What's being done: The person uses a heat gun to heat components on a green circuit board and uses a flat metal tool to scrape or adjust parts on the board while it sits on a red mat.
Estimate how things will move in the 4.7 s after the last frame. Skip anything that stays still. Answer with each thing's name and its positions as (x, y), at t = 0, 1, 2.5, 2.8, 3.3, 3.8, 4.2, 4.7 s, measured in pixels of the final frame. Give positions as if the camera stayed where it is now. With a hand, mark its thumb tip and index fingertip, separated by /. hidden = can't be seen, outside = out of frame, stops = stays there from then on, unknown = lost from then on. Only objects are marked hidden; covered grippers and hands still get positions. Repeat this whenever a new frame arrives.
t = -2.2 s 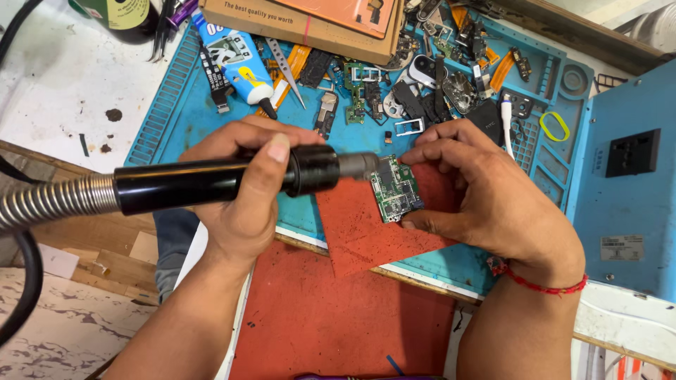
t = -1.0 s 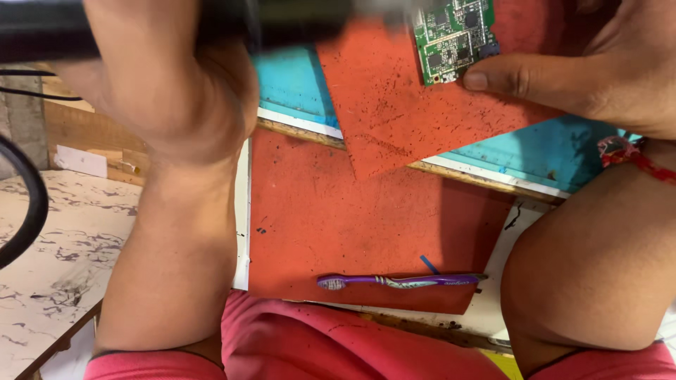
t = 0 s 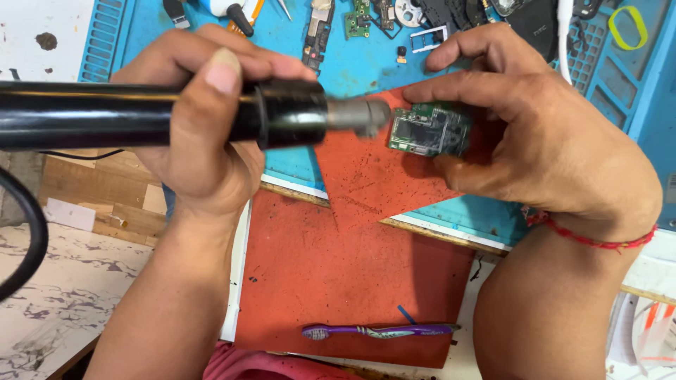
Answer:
black hot air gun: (180, 114) (189, 122) (189, 118) (180, 115) (186, 122) (199, 129) (183, 106) (193, 124)
green circuit board: (429, 131) (424, 107) (423, 107) (421, 108) (420, 106) (425, 102) (431, 110) (432, 112)
left hand: (227, 74)/(258, 96) (253, 77)/(274, 92) (251, 69)/(268, 94) (255, 68)/(272, 91) (254, 77)/(275, 89) (248, 69)/(272, 84) (249, 59)/(270, 81) (242, 63)/(260, 79)
right hand: (430, 176)/(409, 105) (442, 142)/(432, 77) (443, 140)/(437, 71) (443, 141)/(435, 73) (441, 142)/(436, 72) (444, 140)/(439, 70) (447, 143)/(442, 76) (443, 144)/(438, 79)

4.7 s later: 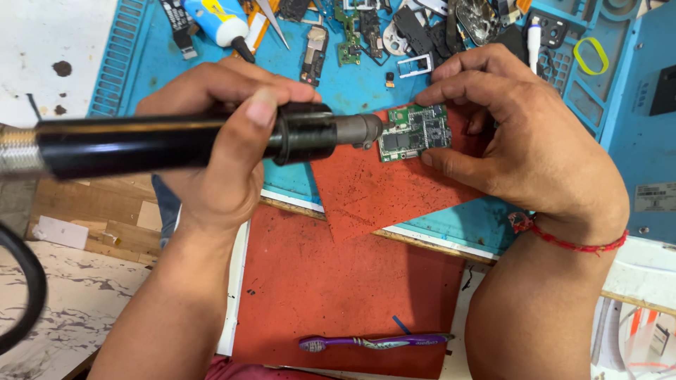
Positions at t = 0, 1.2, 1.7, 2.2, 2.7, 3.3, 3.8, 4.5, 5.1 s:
black hot air gun: (201, 141) (194, 150) (184, 140) (181, 132) (184, 137) (201, 154) (195, 145) (192, 149) (190, 140)
green circuit board: (415, 132) (408, 130) (413, 120) (412, 122) (412, 123) (412, 124) (409, 124) (408, 149) (404, 143)
left hand: (247, 90)/(261, 102) (240, 98)/(260, 112) (239, 96)/(258, 111) (238, 96)/(258, 109) (242, 101)/(259, 114) (245, 105)/(261, 117) (244, 98)/(259, 111) (241, 102)/(258, 117) (240, 104)/(263, 118)
right hand: (426, 161)/(420, 103) (424, 159)/(418, 100) (431, 148)/(428, 93) (431, 150)/(428, 94) (431, 153)/(427, 95) (429, 152)/(426, 95) (424, 155)/(422, 96) (416, 197)/(402, 115) (417, 190)/(398, 109)

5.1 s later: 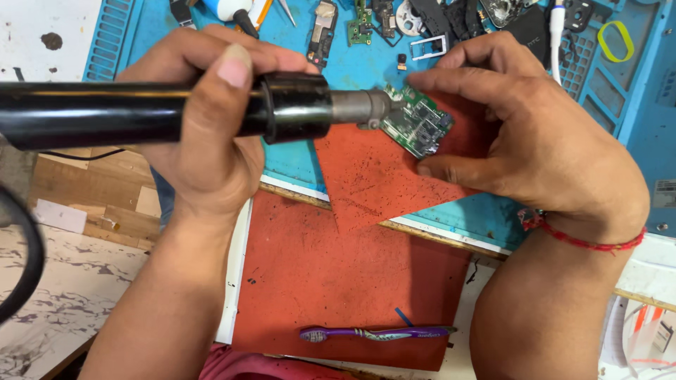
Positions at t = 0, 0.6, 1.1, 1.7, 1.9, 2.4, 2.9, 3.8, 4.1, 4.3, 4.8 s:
black hot air gun: (185, 112) (193, 123) (197, 131) (189, 114) (188, 117) (199, 119) (201, 125) (192, 127) (185, 118) (189, 120) (193, 119)
green circuit board: (417, 121) (407, 131) (411, 117) (403, 126) (405, 126) (406, 131) (407, 129) (406, 126) (405, 126) (404, 125) (409, 129)
left hand: (240, 71)/(266, 89) (245, 76)/(270, 97) (249, 97)/(272, 102) (239, 76)/(263, 96) (242, 72)/(267, 95) (242, 73)/(265, 94) (262, 85)/(277, 100) (246, 75)/(269, 90) (240, 76)/(265, 94) (238, 70)/(258, 94) (248, 69)/(271, 91)
right hand: (430, 172)/(413, 82) (430, 180)/(423, 100) (426, 172)/(424, 91) (420, 173)/(429, 91) (423, 178)/(420, 84) stops

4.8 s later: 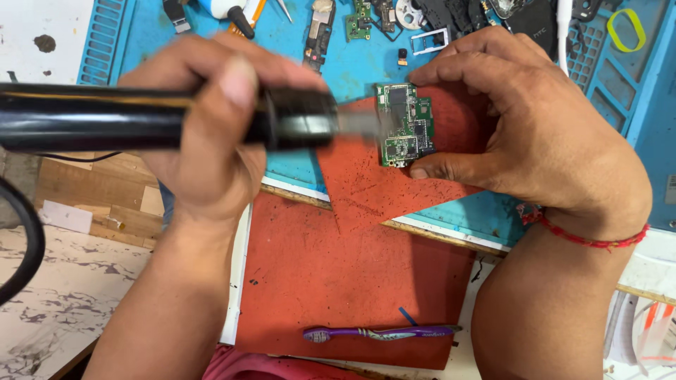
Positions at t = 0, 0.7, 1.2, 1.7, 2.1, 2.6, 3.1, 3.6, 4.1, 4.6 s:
black hot air gun: (185, 119) (190, 128) (187, 119) (191, 106) (172, 107) (180, 126) (197, 117) (213, 118) (213, 129) (196, 100)
green circuit board: (406, 125) (404, 124) (404, 122) (408, 122) (417, 125) (417, 115) (424, 109) (429, 99) (425, 107) (423, 111)
left hand: (238, 68)/(264, 90) (237, 71)/(263, 97) (226, 60)/(255, 89) (229, 68)/(253, 95) (221, 69)/(252, 97) (233, 78)/(260, 98) (237, 77)/(270, 91) (239, 72)/(265, 83) (248, 83)/(273, 85) (236, 69)/(259, 82)
right hand: (421, 174)/(416, 80) (420, 176)/(417, 80) (422, 175)/(417, 79) (418, 180)/(408, 76) (420, 171)/(404, 98) (428, 154)/(425, 77) (430, 151)/(421, 76) (433, 142)/(436, 73) (434, 146)/(437, 77) (442, 151)/(435, 81)

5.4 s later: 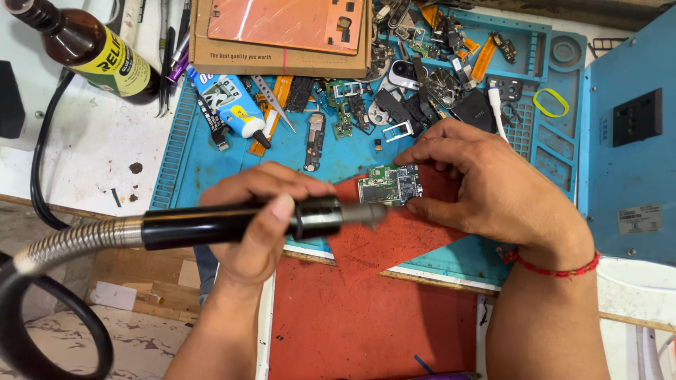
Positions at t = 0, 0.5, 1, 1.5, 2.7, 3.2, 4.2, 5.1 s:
black hot air gun: (254, 223) (250, 228) (246, 222) (233, 223) (7, 313) outside outside outside
green circuit board: (390, 185) (385, 184) (386, 191) (390, 198) (385, 180) (387, 138) (391, 96) (401, 153)
purple toothbrush: (378, 366) (378, 366) (378, 366) (378, 366) (378, 366) (378, 366) (378, 366) (410, 340)
small red mat: (383, 229) (383, 229) (383, 229) (383, 229) (383, 229) (383, 229) (383, 229) (434, 171)
left hand: (280, 197)/(292, 197) (274, 191)/(289, 195) (254, 187)/(272, 194) (252, 188)/(271, 191) outside/(13, 269) outside outside/(27, 75) (412, 196)/(382, 131)
right hand: (411, 212)/(400, 167) (405, 214)/(396, 162) (403, 220)/(390, 167) (411, 235)/(394, 170) (390, 197)/(400, 163) (391, 147)/(396, 120) (486, 258)/(502, 245) (426, 308)/(424, 290)

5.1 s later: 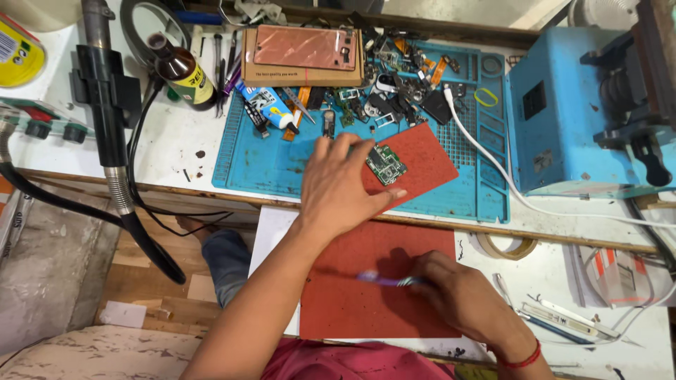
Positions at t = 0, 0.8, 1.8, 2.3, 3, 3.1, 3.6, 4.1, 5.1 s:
green circuit board: (384, 165) (383, 196) stops
purple toothbrush: (401, 281) (398, 207) (392, 184) (374, 188) (357, 185) (356, 189) (361, 196) (371, 209) (364, 212)
small red mat: (407, 167) (400, 184) (400, 185) (394, 184) (383, 180) (383, 182) (385, 182) (389, 186) (388, 188)
left hand: (395, 192)/(368, 145) (388, 220)/(365, 174) (385, 220)/(363, 176) (385, 217)/(360, 174) (381, 217)/(353, 178) stops
right hand: (418, 287)/(415, 274) (428, 250)/(412, 213) (425, 236)/(406, 209) (422, 227)/(395, 199) (412, 223)/(388, 199) (412, 225)/(387, 201) (421, 232)/(395, 206) (421, 239)/(397, 213) (414, 231)/(392, 201)

